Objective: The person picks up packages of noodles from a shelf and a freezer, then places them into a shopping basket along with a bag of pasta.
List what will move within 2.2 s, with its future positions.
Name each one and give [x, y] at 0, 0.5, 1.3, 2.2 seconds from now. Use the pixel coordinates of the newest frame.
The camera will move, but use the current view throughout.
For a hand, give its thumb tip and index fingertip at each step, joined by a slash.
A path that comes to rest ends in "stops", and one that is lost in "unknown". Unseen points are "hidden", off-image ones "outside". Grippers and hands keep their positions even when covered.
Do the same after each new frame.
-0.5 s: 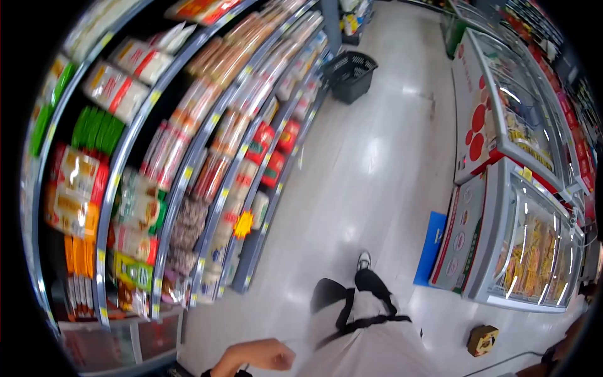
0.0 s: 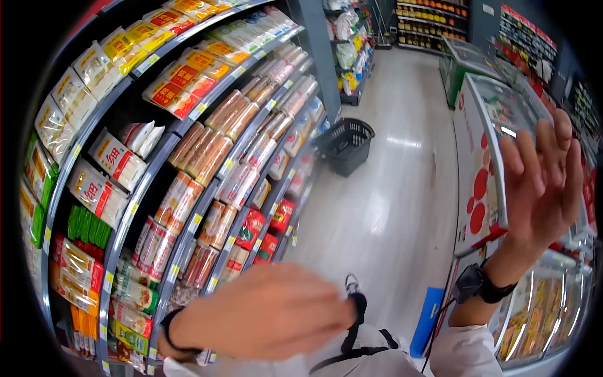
left hand: [333, 329]/[334, 322] [460, 34]/[434, 13] [394, 26]/[386, 27] [373, 11]/[363, 12]
right hand: [576, 147]/[561, 119] [484, 50]/[448, 27] [417, 27]/[395, 30] [378, 12]/[363, 15]

